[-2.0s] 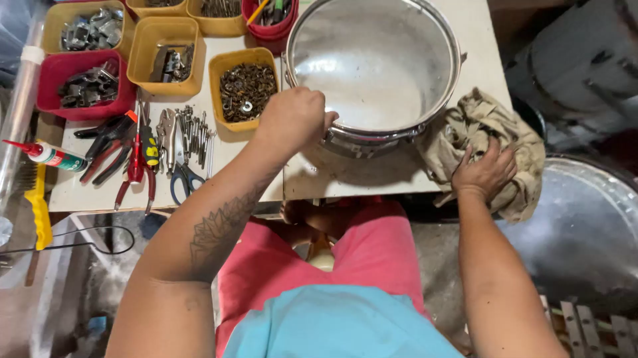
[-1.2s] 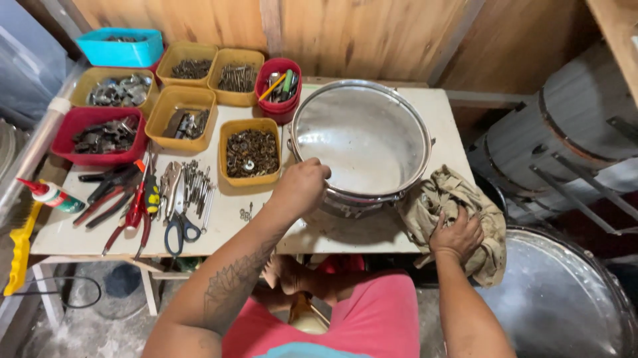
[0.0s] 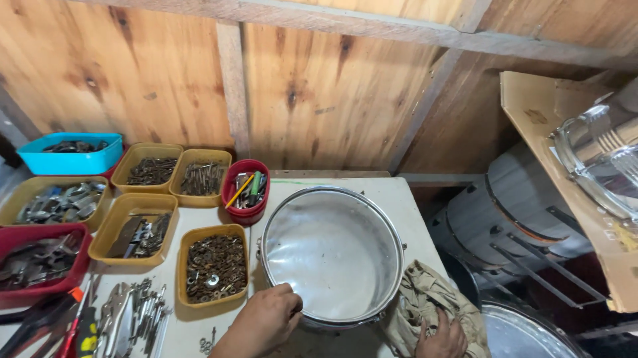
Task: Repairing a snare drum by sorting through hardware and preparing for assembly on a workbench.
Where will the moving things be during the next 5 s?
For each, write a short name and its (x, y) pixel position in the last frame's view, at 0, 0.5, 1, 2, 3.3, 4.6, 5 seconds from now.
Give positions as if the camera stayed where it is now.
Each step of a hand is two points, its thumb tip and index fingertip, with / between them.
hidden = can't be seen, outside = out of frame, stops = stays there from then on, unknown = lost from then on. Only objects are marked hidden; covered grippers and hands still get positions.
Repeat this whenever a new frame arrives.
left hand: (302, 315)/(295, 315) (294, 323)/(313, 305) (305, 308)/(289, 310) (295, 337)/(309, 312) (292, 336)/(281, 325) (292, 327)/(288, 321) (296, 327)/(288, 321)

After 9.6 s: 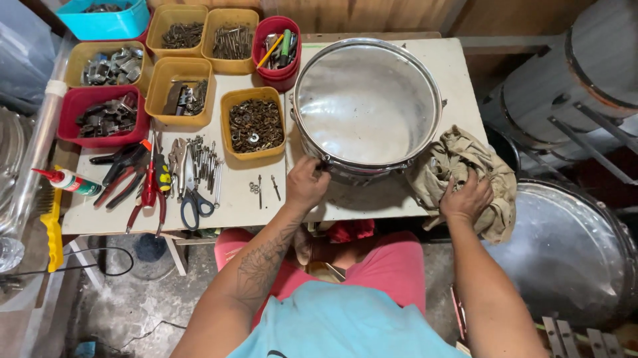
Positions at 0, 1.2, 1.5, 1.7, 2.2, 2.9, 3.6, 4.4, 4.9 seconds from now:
thin metal tension rod: (260, 192) (260, 192) (260, 192) (260, 192) (260, 192) (260, 192) (260, 192) (266, 201) (269, 168)
small metal washers: (254, 188) (254, 188) (254, 188) (254, 188) (254, 188) hidden hidden (312, 195) (319, 190)
left hand: (326, 173)/(323, 166) (297, 127)/(296, 125) (292, 146)/(297, 140) (259, 169)/(260, 164) (245, 195)/(253, 185) (245, 196)/(244, 194) (251, 195)/(248, 194) (266, 186)/(263, 185) (276, 168)/(276, 161)
right hand: (452, 177)/(470, 168) (381, 192)/(382, 191) (410, 166)/(414, 161) (380, 187)/(382, 186) (277, 188)/(277, 184) (254, 190)/(254, 187) (279, 193)/(284, 188) (314, 185)/(309, 182) (322, 184)/(314, 176)

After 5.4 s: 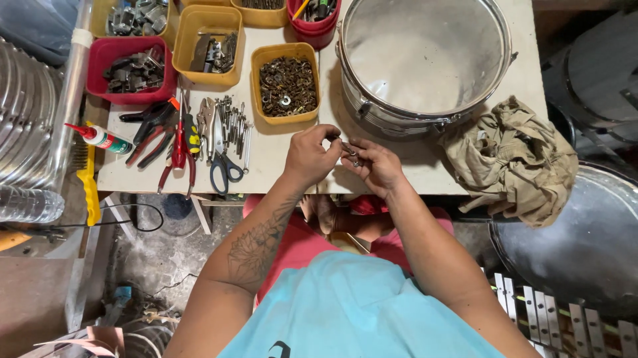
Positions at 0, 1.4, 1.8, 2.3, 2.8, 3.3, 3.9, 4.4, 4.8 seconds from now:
thin metal tension rod: (344, 148) (302, 133) (296, 136) (289, 145) (291, 149) (285, 139) (286, 141) (297, 125) (345, 94)
small metal washers: (354, 159) (317, 130) (301, 145) hidden hidden hidden hidden hidden hidden
left hand: (337, 140)/(339, 134) (292, 138)/(288, 139) (288, 142)/(284, 143) (281, 146)/(280, 149) (284, 148)/(290, 156) (275, 148)/(278, 153) (275, 151)/(277, 154) (291, 121)/(285, 124) (330, 95)/(324, 96)
right hand: (359, 152)/(351, 140) (320, 114)/(320, 109) (304, 125)/(303, 123) (304, 120)/(294, 126) (302, 121)/(300, 129) (300, 124)/(298, 133) (333, 149)/(330, 144) (530, 144)/(543, 139) (520, 147)/(525, 150)

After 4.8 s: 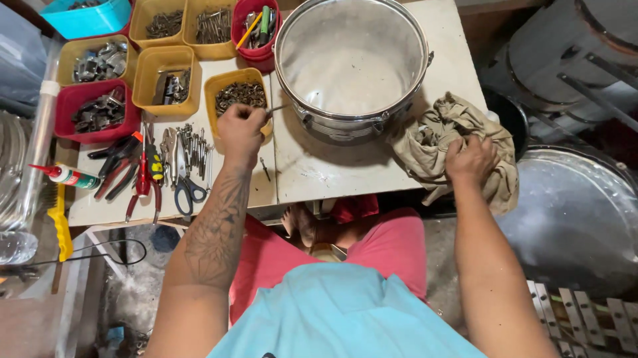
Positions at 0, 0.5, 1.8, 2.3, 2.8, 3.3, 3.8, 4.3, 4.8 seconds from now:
left hand: (264, 111)/(259, 114) (287, 105)/(280, 106) (312, 110)/(294, 99) (303, 107)/(294, 99) (304, 113)/(289, 98) (297, 100)/(300, 103) (292, 99)/(297, 108) (291, 99)/(301, 109) (286, 98)/(301, 108)

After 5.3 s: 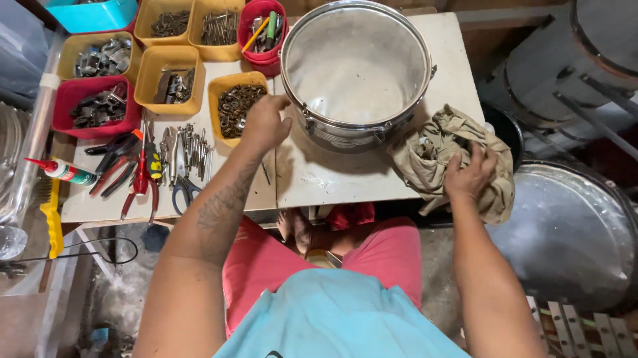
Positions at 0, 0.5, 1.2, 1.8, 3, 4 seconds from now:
left hand: (291, 122)/(290, 106) (295, 112)/(294, 98) (353, 143)/(350, 131) (351, 121)/(353, 112) (373, 134)/(371, 139) (377, 138)/(371, 138)
right hand: (458, 154)/(474, 142) (359, 158)/(375, 152) (381, 127)/(385, 121) (365, 151)/(376, 145) (372, 148)/(370, 150) (372, 154)/(372, 154)

